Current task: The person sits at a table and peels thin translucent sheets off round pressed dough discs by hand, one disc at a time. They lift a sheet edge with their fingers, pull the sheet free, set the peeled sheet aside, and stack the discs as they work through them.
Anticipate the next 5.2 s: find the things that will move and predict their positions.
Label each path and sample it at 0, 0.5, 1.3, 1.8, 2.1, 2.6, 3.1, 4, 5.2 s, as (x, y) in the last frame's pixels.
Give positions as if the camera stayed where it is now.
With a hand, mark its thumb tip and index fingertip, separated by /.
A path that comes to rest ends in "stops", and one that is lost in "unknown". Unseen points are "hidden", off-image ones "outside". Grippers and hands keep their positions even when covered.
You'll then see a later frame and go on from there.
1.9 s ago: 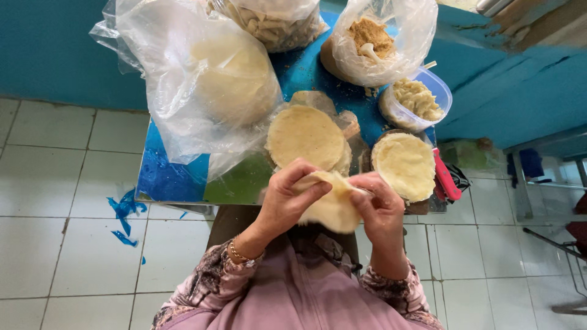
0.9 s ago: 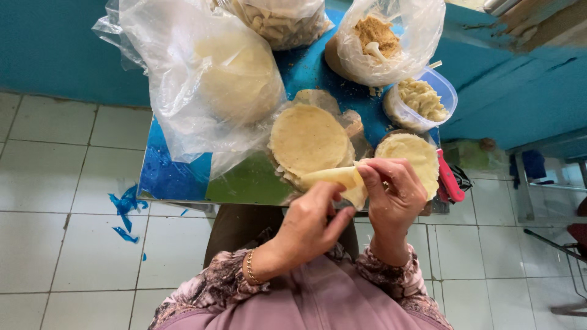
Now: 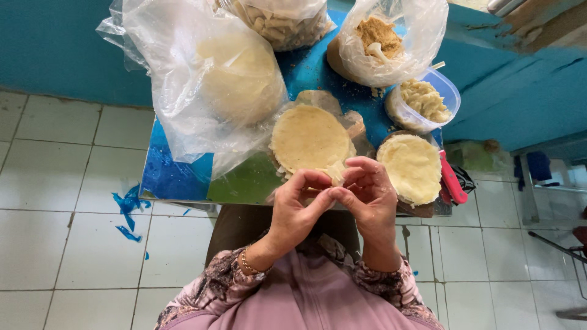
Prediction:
thin round dough sheet: (332, 176) (332, 163) (315, 161) (314, 167) (315, 169) (314, 171) (286, 173) (348, 204) (407, 170)
torn dough scrap: hidden hidden hidden hidden hidden hidden (377, 151) (356, 101) (356, 101)
left hand: (331, 192)/(327, 183) (316, 155)/(326, 157) (305, 175)/(307, 173) (301, 177)/(303, 175) (314, 189)/(310, 185) (311, 196)/(307, 187) (257, 180)/(270, 161) (308, 169)/(300, 157) (390, 142)/(391, 132)
right hand: (335, 191)/(351, 162) (341, 181)/(357, 168) (328, 190)/(330, 187) (340, 179)/(338, 178) (349, 174)/(346, 171) (335, 176)/(348, 163) (383, 152)/(395, 146) (364, 184)/(367, 181) (426, 153)/(431, 150)

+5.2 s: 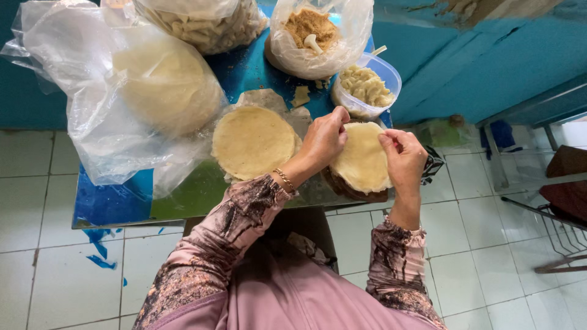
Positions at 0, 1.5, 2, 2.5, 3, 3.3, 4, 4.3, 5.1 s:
thin round dough sheet: (361, 157) (340, 156) (340, 156) (340, 156) (340, 156) (340, 156) (340, 156) (340, 156) hidden
thin round dough sheet: (253, 141) (255, 135) (258, 132) (260, 125) (293, 110) (325, 96) (300, 160) (338, 169) (364, 152)
left hand: (345, 130)/(344, 121) (269, 164)/(265, 160) (259, 155)/(256, 142) (256, 124)/(257, 116) (260, 147)/(242, 103) (258, 146)/(243, 104) (272, 149)/(283, 153) (311, 154)/(315, 151) (336, 163)/(341, 163)
right hand: (380, 136)/(384, 133) (280, 169)/(279, 161) (282, 132)/(284, 125) (258, 129)/(255, 110) (305, 107)/(295, 92) (344, 82)/(346, 76) (339, 150)/(335, 142) (370, 158)/(370, 153) (379, 181)/(377, 174)

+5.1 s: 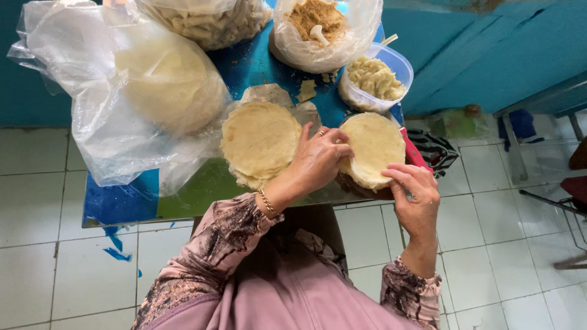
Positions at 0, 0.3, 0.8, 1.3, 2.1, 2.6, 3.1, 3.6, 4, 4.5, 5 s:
stack of round dough sheets: (261, 142) (261, 142) (261, 142) (265, 153) (272, 152) (273, 163) (275, 147) (277, 144) stops
left hand: (344, 159)/(349, 159) (341, 172)/(346, 168) (256, 172)/(256, 156) (247, 161)/(246, 146) (259, 162)/(264, 154) (256, 167)/(255, 144) (259, 141)/(268, 134) (267, 170)/(271, 153) (270, 174)/(271, 154) (273, 174)/(271, 155) (275, 169)/(267, 155)
right hand: (389, 177)/(386, 171) (391, 186)/(386, 175) (332, 174)/(332, 164) (293, 132)/(291, 126) (271, 190)/(272, 178) (315, 151)/(306, 129) (284, 109)/(287, 86) (271, 171)/(279, 159) (275, 163)/(278, 159) (280, 163)/(283, 157) (283, 163)/(286, 159)

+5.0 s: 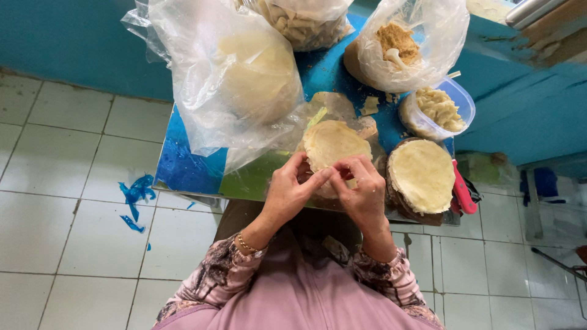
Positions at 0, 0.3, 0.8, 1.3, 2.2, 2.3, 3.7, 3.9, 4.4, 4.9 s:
stack of round dough sheets: (336, 152) (336, 153) (334, 162) (334, 162) (334, 162) (334, 162) (334, 162) (334, 167) (344, 161) (349, 158)
thin round dough sheet: (337, 146) (337, 146) (334, 148) (340, 145) (343, 144) (344, 143) (341, 132) (348, 126) (327, 134) (294, 137)
left hand: (324, 173)/(317, 159) (320, 169)/(313, 162) (314, 166)/(298, 154) (328, 164)/(329, 164) (347, 175)/(345, 165) (349, 172)/(345, 163) (339, 143)/(338, 124) (346, 129)/(340, 120) (323, 126)/(321, 122) (269, 117)/(272, 115)
right hand: (333, 169)/(337, 165) (326, 176)/(334, 166) (334, 167)/(339, 166) (333, 174)/(342, 169) (354, 166)/(359, 161) (350, 179)/(364, 166) (354, 127)/(357, 121) (343, 126)/(347, 114) (360, 138)/(361, 138) (376, 143)/(374, 139)

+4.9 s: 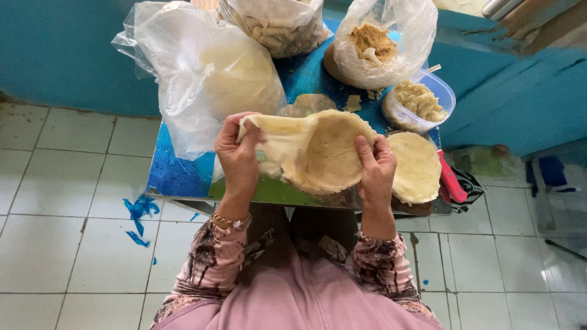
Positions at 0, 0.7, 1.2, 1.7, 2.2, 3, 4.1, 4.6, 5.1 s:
stack of round dough sheets: (332, 153) (334, 141) (334, 141) (334, 141) (334, 141) (334, 141) (306, 149) stops
thin round dough sheet: (278, 138) (334, 176) (386, 191) (409, 166) stops
left hand: (253, 120)/(256, 118) (348, 151)/(345, 159) (378, 167)/(374, 172) (389, 163)/(389, 165) (371, 175)/(379, 176) (307, 178)/(307, 154) (292, 167)/(296, 173) (295, 174)/(301, 179) (301, 174)/(299, 180)
right hand: (361, 138)/(359, 135) (366, 163)/(367, 152) (418, 183)/(417, 180) (420, 188)/(421, 181) (416, 202)/(415, 191) (367, 194)/(372, 184) (307, 180)/(311, 171) (304, 180)/(310, 174) (316, 173)/(316, 171)

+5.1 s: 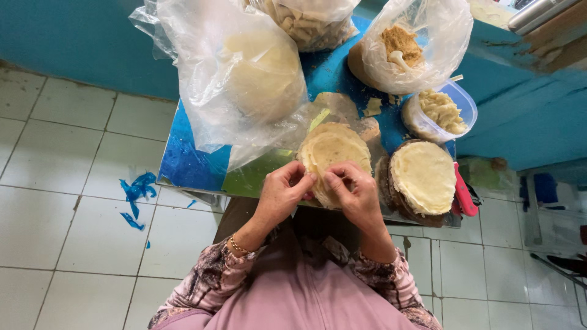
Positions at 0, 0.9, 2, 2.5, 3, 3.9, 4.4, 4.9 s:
stack of round dough sheets: (335, 158) (339, 165) (337, 163) (326, 171) (325, 171) (330, 161) (336, 161) (340, 162)
thin round dough sheet: (335, 153) (333, 160) (351, 146) (337, 163) (347, 167) (366, 159) (431, 169) (462, 139)
left hand: (313, 175)/(311, 180) (325, 171)/(314, 156) (323, 165)/(325, 139) (321, 166)/(317, 154) (313, 170)/(313, 160) (312, 143)/(309, 133) (305, 144)/(302, 132) (316, 153)/(314, 135)
right hand: (329, 175)/(330, 173) (329, 175)/(335, 171) (352, 152)/(360, 153) (340, 163)/(348, 155) (358, 152)/(365, 149) (384, 139)/(390, 141) (458, 145)/(454, 147) (453, 150)/(456, 144)

